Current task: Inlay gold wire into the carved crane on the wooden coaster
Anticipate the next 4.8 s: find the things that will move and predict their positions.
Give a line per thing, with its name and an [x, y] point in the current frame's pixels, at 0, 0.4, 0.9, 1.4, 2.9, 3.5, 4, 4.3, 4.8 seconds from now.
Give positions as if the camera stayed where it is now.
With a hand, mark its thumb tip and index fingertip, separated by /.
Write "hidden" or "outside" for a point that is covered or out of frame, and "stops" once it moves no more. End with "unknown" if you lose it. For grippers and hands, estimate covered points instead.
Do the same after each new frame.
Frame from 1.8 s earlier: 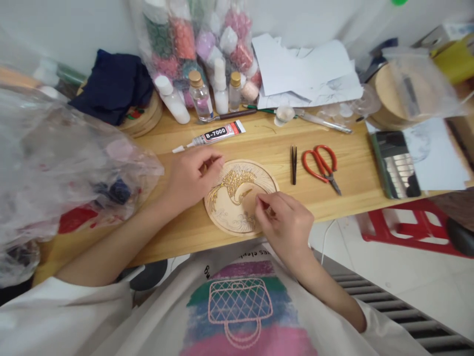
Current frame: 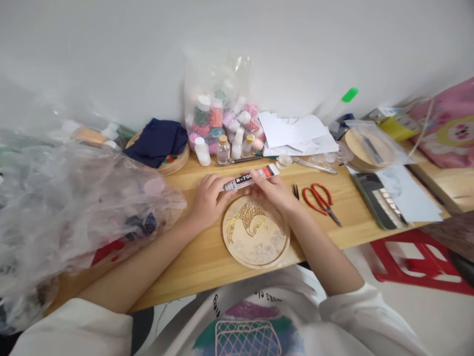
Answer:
B-7000 glue tube: [250, 178] [263, 175] [295, 185] [287, 189] stops
left hand: [231, 188]/[232, 181] [236, 194]/[227, 204] [243, 203]/[230, 211] [238, 197]/[236, 203] [238, 198]/[239, 198] stops
right hand: [247, 170]/[245, 192] [263, 158]/[255, 176] [287, 167]/[281, 187] [278, 177]/[275, 192] stops

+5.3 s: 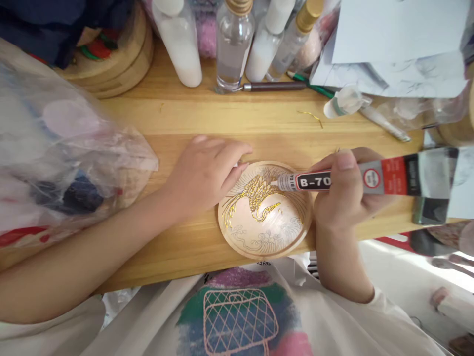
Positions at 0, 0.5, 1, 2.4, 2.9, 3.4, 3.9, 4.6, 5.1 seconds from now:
B-7000 glue tube: [357, 178] [361, 180] [361, 180] hidden hidden hidden hidden hidden [258, 139]

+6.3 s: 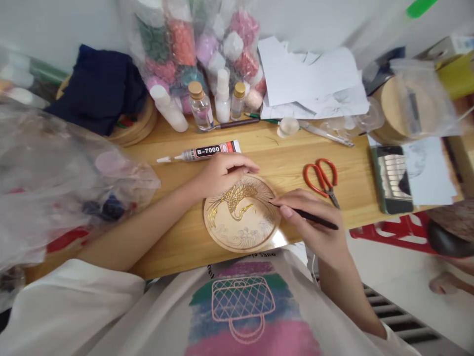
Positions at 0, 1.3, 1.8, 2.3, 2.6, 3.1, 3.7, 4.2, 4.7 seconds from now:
black tweezers: [305, 215] [281, 222] [255, 216] [253, 216] [252, 215] [254, 216] [262, 214] [257, 212] [255, 213]
left hand: [249, 169]/[259, 173] [246, 170]/[257, 176] [241, 170]/[254, 179] [241, 170]/[254, 180] [242, 169]/[253, 180] [242, 171]/[253, 180] [215, 202]/[226, 202] [219, 205]/[230, 202] [223, 204]/[227, 200]
right hand: [279, 211]/[271, 206] [266, 219]/[261, 211] [243, 212]/[238, 206] [241, 213]/[237, 206] [241, 213]/[237, 206] [242, 214]/[238, 208] [248, 210]/[246, 205] [243, 212]/[239, 206] [243, 213]/[237, 206]

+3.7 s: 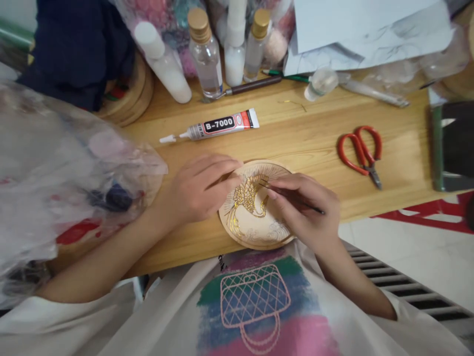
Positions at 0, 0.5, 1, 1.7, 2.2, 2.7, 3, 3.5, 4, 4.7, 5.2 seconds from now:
black tweezers: [294, 198] [287, 197] stops
left hand: [232, 186]/[244, 185] [235, 189]/[247, 185] [240, 188]/[244, 183] [239, 187]/[249, 178] [243, 188]/[247, 173] [242, 188]/[244, 177] [243, 188]/[245, 175] [242, 188]/[244, 176] [241, 186]/[248, 174] [243, 185]/[247, 173] [241, 187]/[246, 178]
right hand: [271, 194]/[269, 188] [264, 196]/[261, 189] stops

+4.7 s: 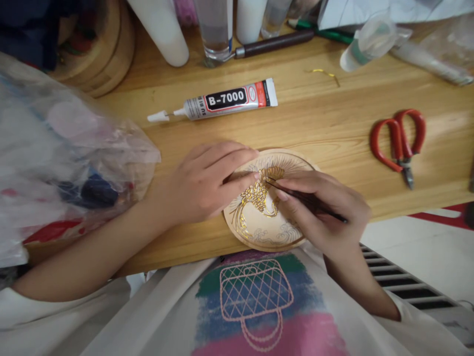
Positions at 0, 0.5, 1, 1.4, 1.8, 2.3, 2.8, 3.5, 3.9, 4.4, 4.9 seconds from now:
round wooden coaster with carved crane: [271, 200] [271, 200] [271, 200] [271, 200] [269, 198] [265, 199] [264, 195] [260, 192] [260, 192] [260, 192] [264, 192]
black tweezers: [307, 200] [306, 199] [307, 199] [314, 199] [325, 211] [356, 191] [338, 210] [339, 196] [336, 197] [337, 196] [340, 199]
left hand: [253, 180]/[258, 166] [250, 182]/[257, 171] [252, 181]/[257, 165] [236, 177]/[257, 168] [238, 179]/[256, 164] [233, 170]/[261, 157] [269, 191]/[278, 167] [273, 223]/[285, 175] [273, 223]/[284, 179] [273, 221]/[283, 178] [273, 204]/[275, 164]
right hand: [280, 196]/[275, 186] [279, 196]/[275, 188] [278, 195]/[276, 187] [282, 194]/[283, 184] [291, 199]/[296, 188] [319, 176]/[327, 172] [311, 200]/[315, 196] [306, 191]/[313, 182] [305, 191]/[310, 184] [307, 189]/[309, 184] [309, 192]/[315, 185]

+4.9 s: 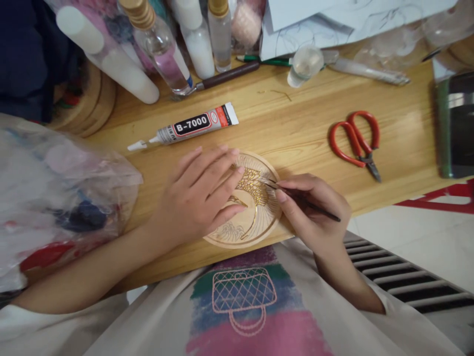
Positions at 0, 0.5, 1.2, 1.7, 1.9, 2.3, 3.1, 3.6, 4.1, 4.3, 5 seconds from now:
black tweezers: [302, 200] [313, 208] [300, 210] [301, 212] [300, 212] [300, 212] [303, 211] [306, 211] [304, 211] [304, 210] [310, 207]
left hand: [246, 210]/[243, 174] [257, 234]/[259, 193] [259, 232]/[261, 191] [259, 232]/[261, 191] [259, 232]/[261, 191] [258, 231]/[261, 191] [258, 231]/[261, 184] [254, 226]/[262, 191] [256, 227]/[260, 190] [256, 228]/[260, 190] [251, 224]/[257, 177]
right hand: [278, 196]/[279, 189] [285, 205]/[290, 194] [277, 203]/[274, 197] [278, 202]/[275, 196] [277, 201]/[273, 196] [279, 200]/[273, 195] [280, 201]/[277, 195] [284, 200]/[279, 196] [281, 199]/[276, 197] [280, 200]/[276, 196] [287, 197]/[290, 191]

